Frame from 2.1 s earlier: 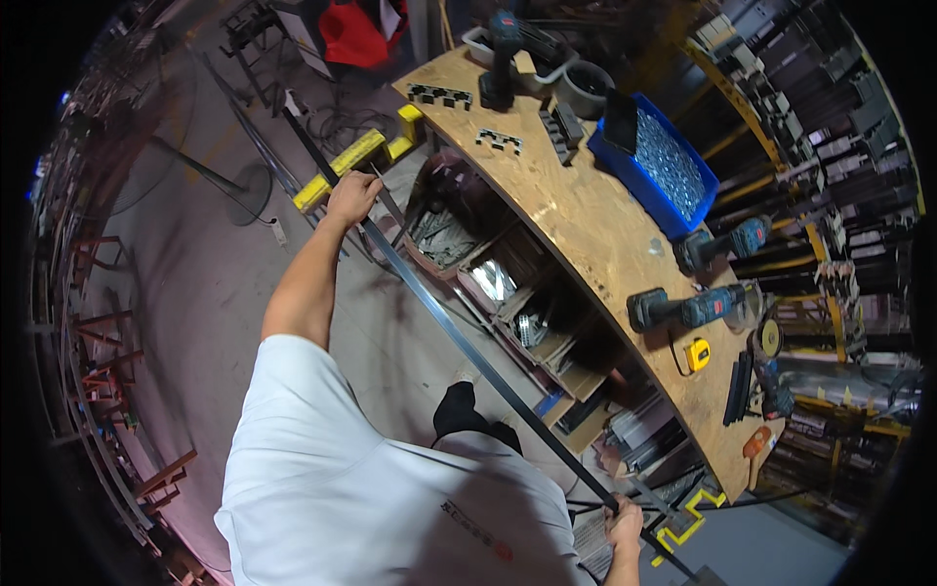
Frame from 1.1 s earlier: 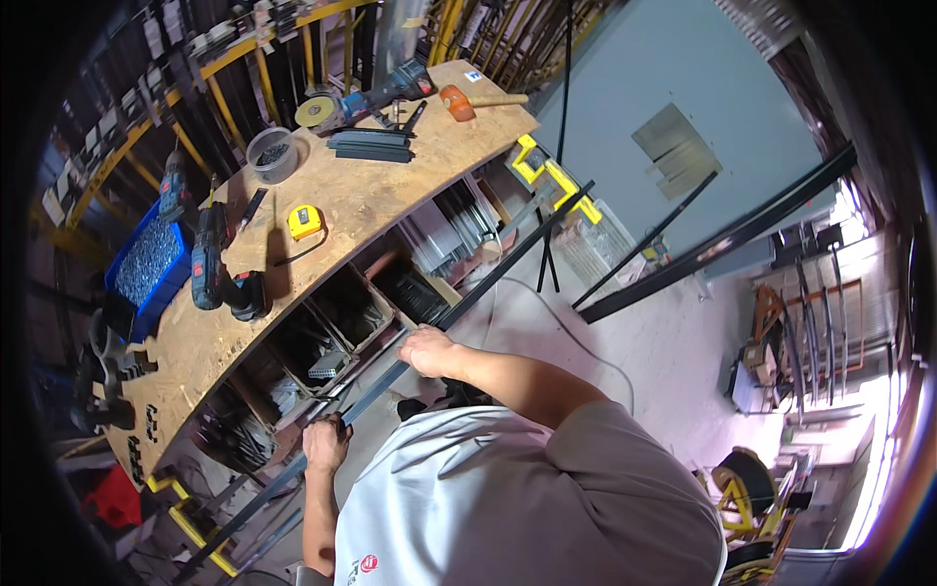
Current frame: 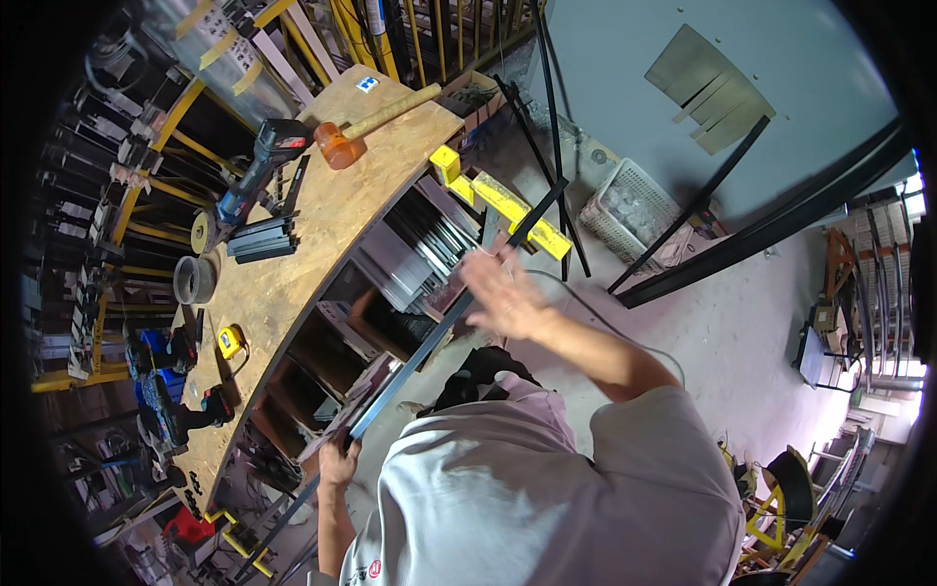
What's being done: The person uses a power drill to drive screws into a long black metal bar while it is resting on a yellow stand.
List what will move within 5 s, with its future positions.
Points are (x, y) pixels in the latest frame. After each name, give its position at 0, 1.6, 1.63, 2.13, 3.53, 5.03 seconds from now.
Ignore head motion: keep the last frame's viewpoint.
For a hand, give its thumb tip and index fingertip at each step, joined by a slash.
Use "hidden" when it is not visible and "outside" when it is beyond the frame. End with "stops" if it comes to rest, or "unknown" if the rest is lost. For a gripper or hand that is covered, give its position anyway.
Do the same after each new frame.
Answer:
long dark metal bar: (360, 425) (404, 377) (403, 373) (431, 336) (324, 502) (285, 514)
clear plastic protective film: hidden hidden hidden hidden (328, 447) outside
left hand: (355, 444)/(350, 431) (380, 372)/(380, 391) (380, 370)/(379, 388) (376, 375)/(369, 392) (346, 428)/(364, 409) unknown
right hand: (473, 317)/(470, 267) (562, 189)/(563, 186) (563, 189)/(563, 185) (549, 188)/(550, 183) (311, 439)/(322, 436) (301, 512)/(284, 500)

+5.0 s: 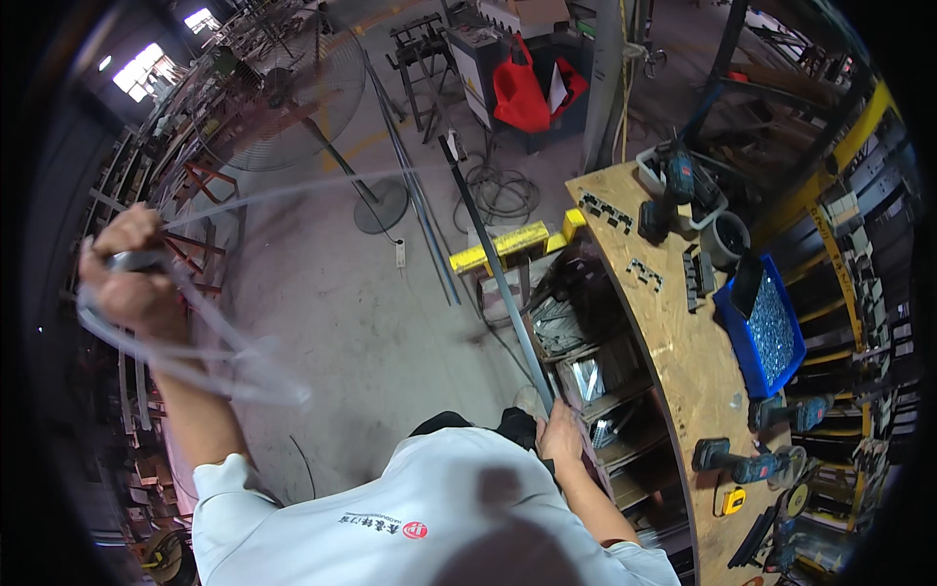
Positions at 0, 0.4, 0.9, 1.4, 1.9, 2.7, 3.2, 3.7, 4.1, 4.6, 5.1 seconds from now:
long dark metal bar: (539, 381) (536, 362) (602, 382) (602, 382) (602, 382) (602, 382) (602, 382) outside outside outside outside
clear plastic protective film: (183, 330) (114, 335) (407, 454) (493, 544) outside outside outside hidden hidden hidden hidden
left hand: (95, 251)/(124, 255) (83, 271)/(91, 276) (433, 467)/(442, 459) (474, 553)/(482, 555) outside outside outside outside outside outside outside
right hand: (540, 420)/(560, 399) (545, 418)/(561, 404) (434, 441)/(438, 419) (472, 537)/(502, 528) outside outside outside outside outside outside outside

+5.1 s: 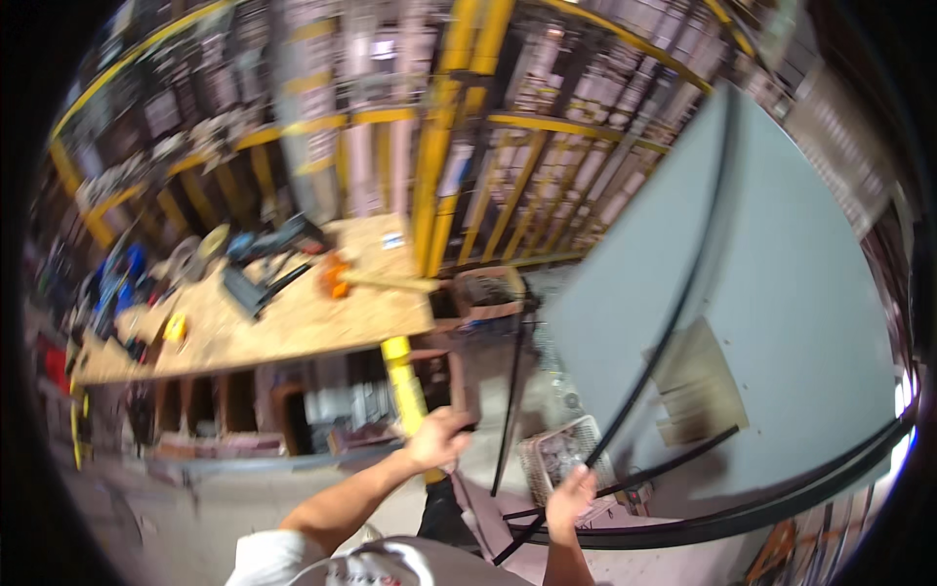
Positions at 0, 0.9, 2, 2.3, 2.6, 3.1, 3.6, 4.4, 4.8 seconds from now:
long dark metal bar: (227, 464) (128, 498) (162, 473) (208, 455) (234, 470) stops
thin black metal strip: (666, 337) (127, 490) (164, 468) (212, 451) (236, 475) (232, 468) (232, 465) (246, 469) (245, 469)
left hand: (466, 440)/(472, 422) (147, 504)/(144, 494) (174, 458)/(182, 473) (184, 441)/(187, 458) (164, 451)/(171, 476) (194, 459)/(187, 456) (218, 472)/(218, 460) (277, 469)/(279, 460) (277, 471)/(279, 459)
right hand: (581, 467)/(575, 476) (420, 534)/(417, 517) (383, 462)/(373, 446) (378, 476)/(368, 457) (371, 465)/(373, 459) (365, 462)/(366, 455) (342, 459)/(346, 458) (445, 444)/(453, 439) (445, 445)/(455, 440)

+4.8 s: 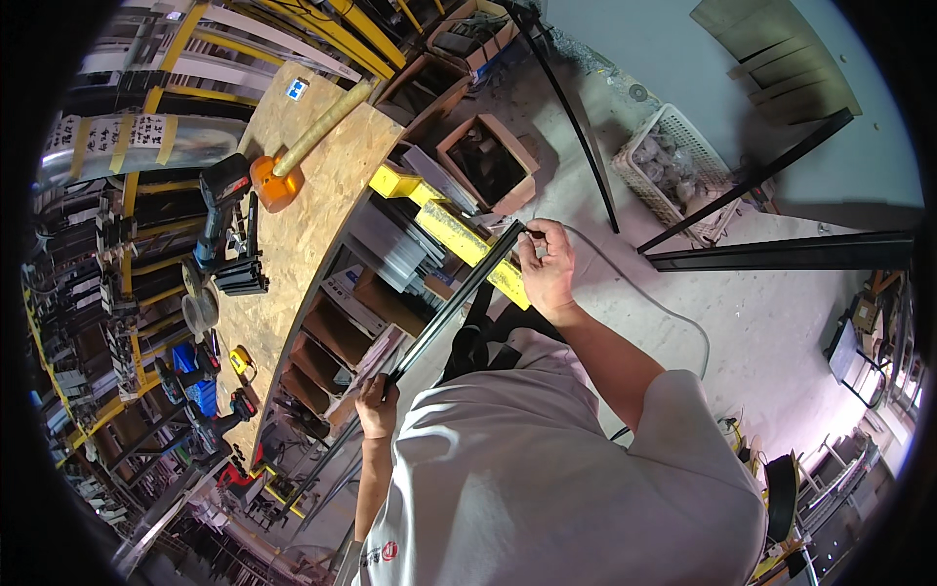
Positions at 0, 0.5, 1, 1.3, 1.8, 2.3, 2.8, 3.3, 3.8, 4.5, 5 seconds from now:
long dark metal bar: (373, 398) (376, 397) (363, 420) (364, 419) (289, 499) stops
thin black metal strip: (378, 401) (380, 399) (371, 421) (382, 406) (354, 432) stops
blue cordless drill with yellow bit: (217, 425) (217, 425) (217, 425) (217, 425) (217, 425) (217, 425) (214, 423) (244, 474) (287, 500) (412, 559) (461, 537)
small silver screw: hidden hidden hidden hidden hidden hidden hidden hidden hidden (348, 445) (395, 424)
left hand: (395, 387)/(387, 376) (394, 390)/(387, 378) (405, 383)/(399, 375) (419, 372)/(409, 366) (237, 460)/(243, 460) (205, 371)/(204, 364) (201, 365)/(203, 359) (201, 365)/(205, 362) (185, 401)/(192, 405) (324, 440)/(332, 443) (383, 390)/(392, 392)
right hand: (524, 240)/(529, 228) (522, 239)/(528, 231) (537, 234)/(540, 224) (559, 205)/(564, 195) (359, 299)/(356, 284) (263, 414)/(239, 384) (241, 415)/(229, 400) (284, 464)/(274, 460) (322, 485)/(317, 480) (443, 517)/(404, 511) (486, 498)/(468, 482)

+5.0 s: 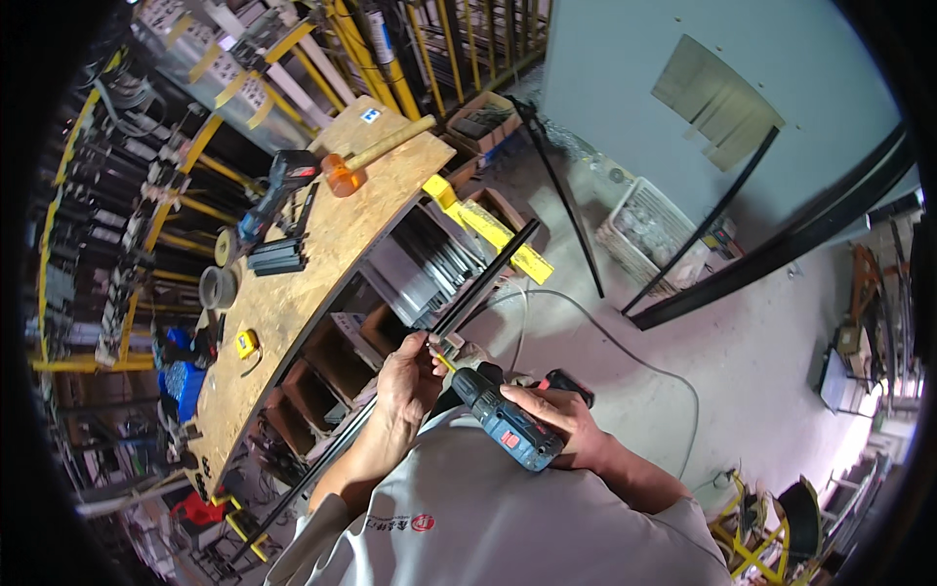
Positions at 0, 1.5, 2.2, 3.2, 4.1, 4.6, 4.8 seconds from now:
long dark metal bar: (356, 418) (361, 434) (364, 431) (367, 421) (390, 403) (394, 396) (396, 393)
thin black metal strip: (359, 423) (415, 346) (414, 348) (407, 351) (413, 351) (410, 357) (411, 358)
blue cordless drill with yellow bit: (512, 425) (581, 230) (588, 233) (592, 244) (562, 237) (548, 236) (549, 236)
small silver screw: (432, 350) (537, 214) (540, 214) hidden (527, 223) stops
left hand: (418, 331)/(426, 336) (491, 295)/(484, 277) (491, 294)/(486, 277) (496, 294)/(487, 279) (497, 299)/(487, 285) (502, 301)/(492, 287) (504, 304)/(491, 286)
right hand: (518, 439)/(509, 388) (580, 280)/(583, 229) (588, 279)/(592, 233) (595, 290)/(596, 238) (570, 279)/(567, 230) (558, 251)/(549, 223) (558, 249)/(548, 221)

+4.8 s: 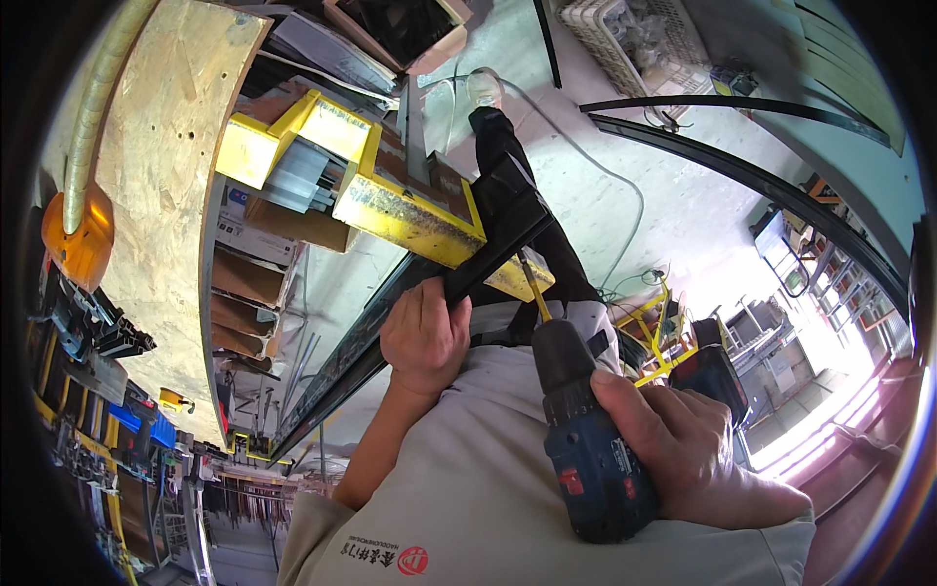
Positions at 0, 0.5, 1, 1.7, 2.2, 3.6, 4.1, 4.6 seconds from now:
long dark metal bar: (337, 366) (340, 366) (335, 377) (320, 359) (299, 367) (310, 352) stops
thin black metal strip: (348, 381) (352, 382) (348, 393) (326, 360) (302, 367) (313, 353) stops
blue cordless drill with yellow bit: (594, 447) (590, 446) (592, 441) (572, 466) (505, 456) (357, 495) (367, 500) (435, 473)
left hand: (460, 296)/(436, 275) (459, 295)/(440, 275) (463, 296)/(437, 279) (387, 351)/(356, 337) (337, 374)/(332, 376) (142, 409)/(140, 406) (159, 451)/(170, 454) (341, 432)/(344, 432)
right hand: (599, 453)/(603, 373) (599, 457)/(596, 376) (599, 450)/(590, 364) (569, 474)/(577, 453) (521, 453)/(487, 453) (370, 500)/(349, 494) (377, 502)/(351, 496) (452, 470)/(409, 472)

